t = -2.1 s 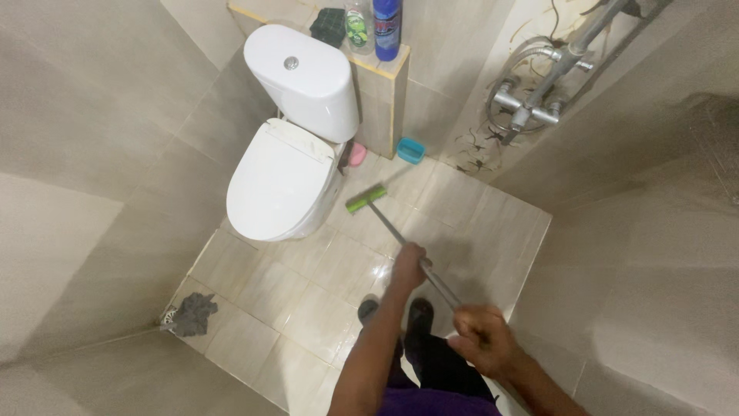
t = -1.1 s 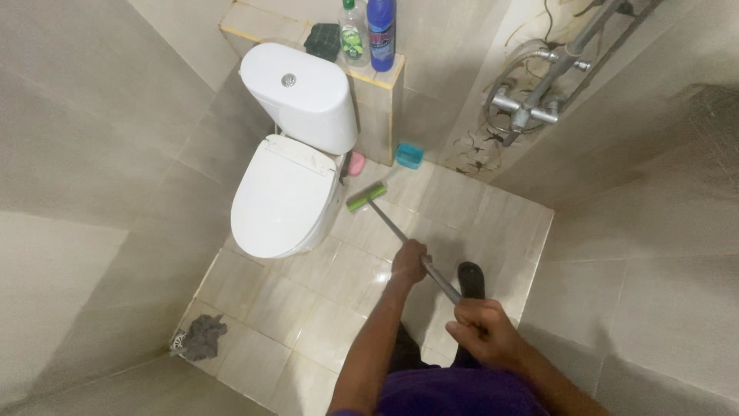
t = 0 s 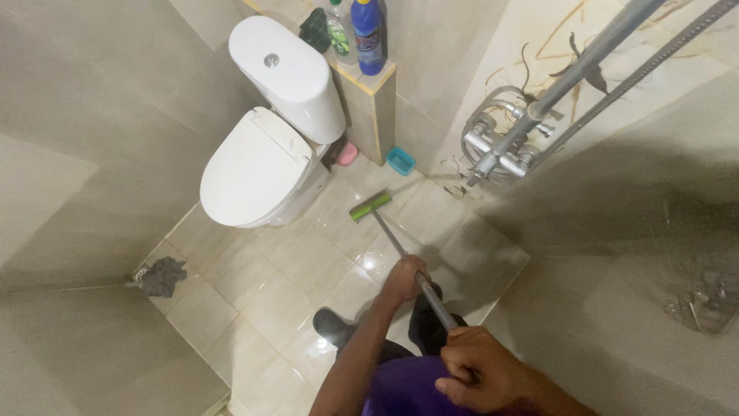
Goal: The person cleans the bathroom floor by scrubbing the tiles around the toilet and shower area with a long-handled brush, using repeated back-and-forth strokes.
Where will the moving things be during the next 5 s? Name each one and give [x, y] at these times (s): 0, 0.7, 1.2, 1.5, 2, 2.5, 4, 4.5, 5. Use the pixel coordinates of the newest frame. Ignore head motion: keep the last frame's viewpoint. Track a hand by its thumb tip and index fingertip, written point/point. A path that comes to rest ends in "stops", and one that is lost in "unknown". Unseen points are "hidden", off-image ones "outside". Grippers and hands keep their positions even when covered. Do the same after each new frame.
long-handled floor brush with green head: [400, 250] [394, 239] [385, 219] [386, 232] [378, 221] [349, 225] [285, 257] [285, 286] [284, 310]
left hand: [424, 279]/[422, 277] [422, 267]/[419, 264] [416, 245]/[410, 242] [416, 262]/[414, 258] [413, 248]/[409, 246] [387, 245]/[384, 245] [337, 268]/[333, 268] [341, 292]/[336, 295] [339, 314]/[334, 315]
right hand: [440, 383]/[475, 374] [457, 356]/[489, 342] [442, 306]/[474, 305] [439, 347]/[471, 337] [437, 323]/[473, 308] [407, 320]/[434, 309] [324, 350]/[349, 340] [330, 390]/[359, 373] outside/[359, 408]

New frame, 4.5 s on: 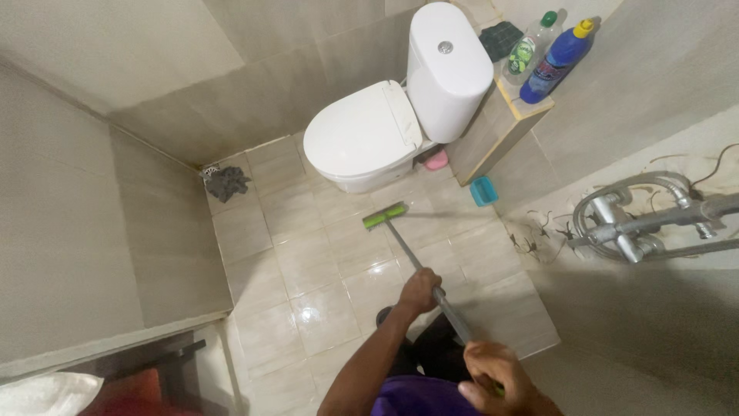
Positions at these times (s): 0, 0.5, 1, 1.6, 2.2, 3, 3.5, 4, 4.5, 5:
long-handled floor brush with green head: [415, 261] [401, 281] [381, 262] [396, 266] [434, 291] [444, 285] [466, 287] [449, 268] [457, 283] [431, 276]
left hand: [441, 291]/[434, 291] [429, 309]/[423, 308] [410, 281]/[407, 280] [426, 283]/[422, 283] [467, 304]/[462, 307] [475, 292]/[470, 294] [493, 297]/[488, 302] [471, 272]/[464, 277] [486, 296]/[479, 299] [460, 290]/[454, 291]
right hand: [464, 387]/[493, 386] [447, 413]/outside [422, 373]/[447, 374] [459, 384]/[486, 376] [542, 407]/[567, 391] [563, 387]/[586, 370] [583, 391]/[607, 377] [552, 362]/[575, 353] [564, 397]/[585, 386] [515, 383]/[542, 381]

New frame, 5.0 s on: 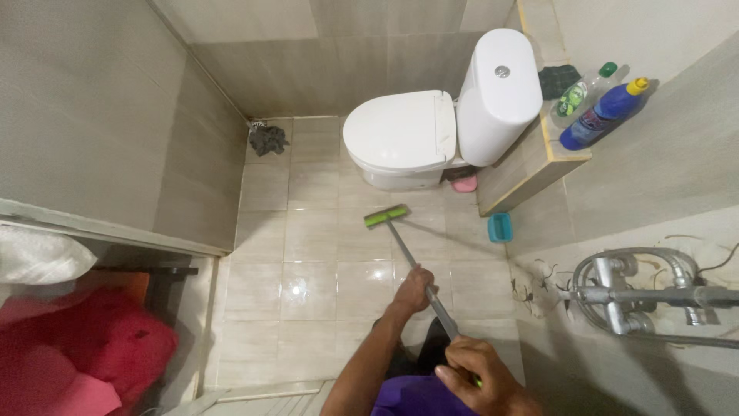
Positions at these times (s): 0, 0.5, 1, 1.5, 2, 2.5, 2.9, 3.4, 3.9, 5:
long-handled floor brush with green head: [411, 260] [397, 247] [409, 278] [397, 238] [399, 264] [416, 268] [414, 246] [418, 262] [405, 226] [438, 266]
left hand: [436, 288]/[430, 287] [421, 276]/[414, 274] [434, 313]/[422, 315] [417, 271]/[410, 271] [415, 298]/[410, 296] [433, 300]/[425, 301] [432, 275]/[424, 274] [439, 298]/[434, 295] [423, 255]/[415, 254] [448, 303]/[440, 300]
right hand: [445, 370]/[471, 377] [405, 362]/[431, 369] [428, 389]/[451, 392] [405, 341]/[430, 356] [399, 392]/[429, 400] [407, 396]/[439, 407] [405, 355]/[431, 365] [429, 408]/[457, 404] [400, 311]/[423, 326] [416, 392]/[452, 405]

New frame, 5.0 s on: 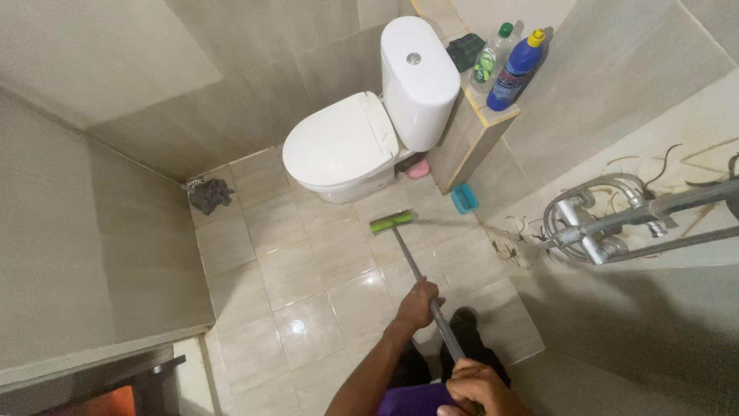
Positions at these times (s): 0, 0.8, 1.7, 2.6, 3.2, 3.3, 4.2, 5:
long-handled floor brush with green head: [417, 273] [469, 248] [483, 227] [472, 215] [485, 231] [473, 223] [455, 223] [425, 233]
left hand: [441, 300]/[433, 301] [489, 280]/[481, 280] [494, 257]/[485, 258] [487, 240]/[477, 239] [500, 260]/[492, 262] [485, 249]/[477, 251] [471, 243]/[463, 248] [449, 250]/[441, 256]
right hand: [439, 409]/[477, 407] [520, 373]/[558, 370] [559, 348]/[591, 340] [540, 311]/[569, 310] [569, 355]/[602, 344] [547, 335]/[577, 327] [525, 318]/[556, 314] [498, 322]/[527, 315]

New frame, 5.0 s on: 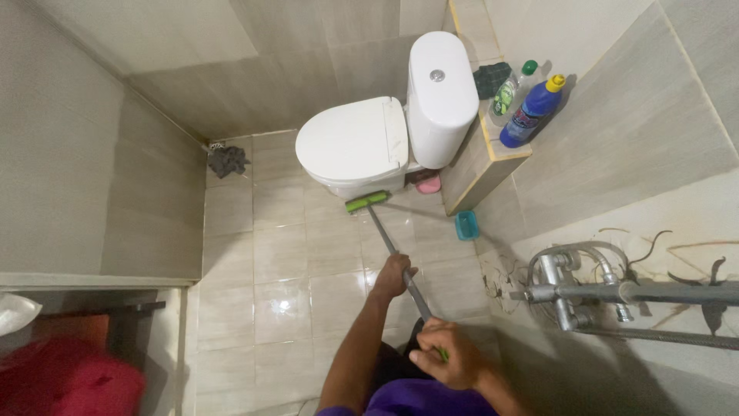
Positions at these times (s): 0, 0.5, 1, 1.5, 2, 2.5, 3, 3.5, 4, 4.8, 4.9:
long-handled floor brush with green head: [390, 247] [382, 279] [337, 249] [291, 259] [291, 267] [262, 242] [299, 275] [290, 261] [275, 261] [267, 259] [262, 253]
left hand: [417, 269]/[407, 272] [416, 302]/[408, 304] [372, 270]/[365, 271] [331, 284]/[327, 282] [336, 295]/[329, 297] [304, 259]/[298, 258] [337, 306]/[330, 306] [333, 285]/[324, 287] [317, 281]/[311, 280] [310, 278]/[304, 273] [305, 273]/[298, 272]
right hand: [417, 354]/[446, 355] [425, 411]/[459, 397] [341, 354]/[374, 352] [295, 376]/[324, 368] [289, 385]/[320, 384] [246, 328]/[272, 332] [273, 414]/[310, 406] [272, 365]/[306, 366] [270, 357]/[298, 358] [256, 356]/[285, 357] [249, 345]/[277, 350]

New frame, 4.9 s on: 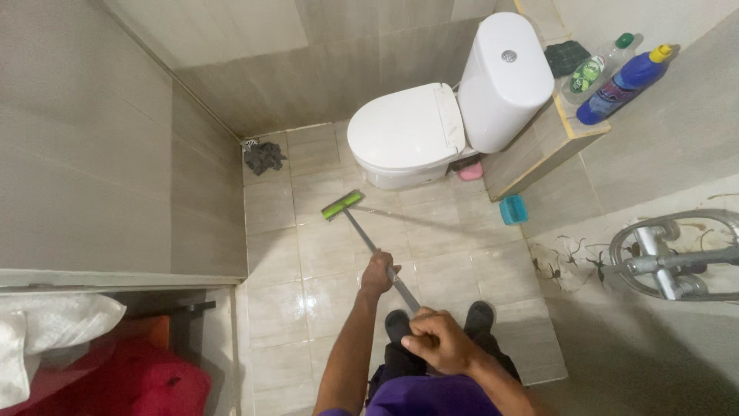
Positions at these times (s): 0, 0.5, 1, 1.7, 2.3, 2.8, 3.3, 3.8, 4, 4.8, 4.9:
long-handled floor brush with green head: [372, 246] [382, 269] [385, 268] [384, 261] [377, 245] [438, 268] [460, 264] [482, 237] [491, 237] [508, 245] [515, 257]
left hand: [400, 266]/[391, 265] [413, 287]/[408, 291] [418, 288]/[410, 292] [416, 278]/[407, 280] [405, 263]/[397, 264] [466, 294]/[459, 293] [484, 289]/[475, 290] [497, 255]/[489, 257] [503, 257]/[494, 258] [521, 267]/[513, 269] [535, 280]/[527, 284]
right hand: [405, 340]/[434, 343] [433, 367]/[468, 378] [449, 361]/[461, 375] [432, 347]/[453, 363] [411, 332]/[441, 342] [498, 396]/[529, 398] [538, 376]/[567, 388] [565, 329]/[600, 336] [591, 330]/[627, 337] [619, 346]/[657, 346] [636, 364]/[676, 358]

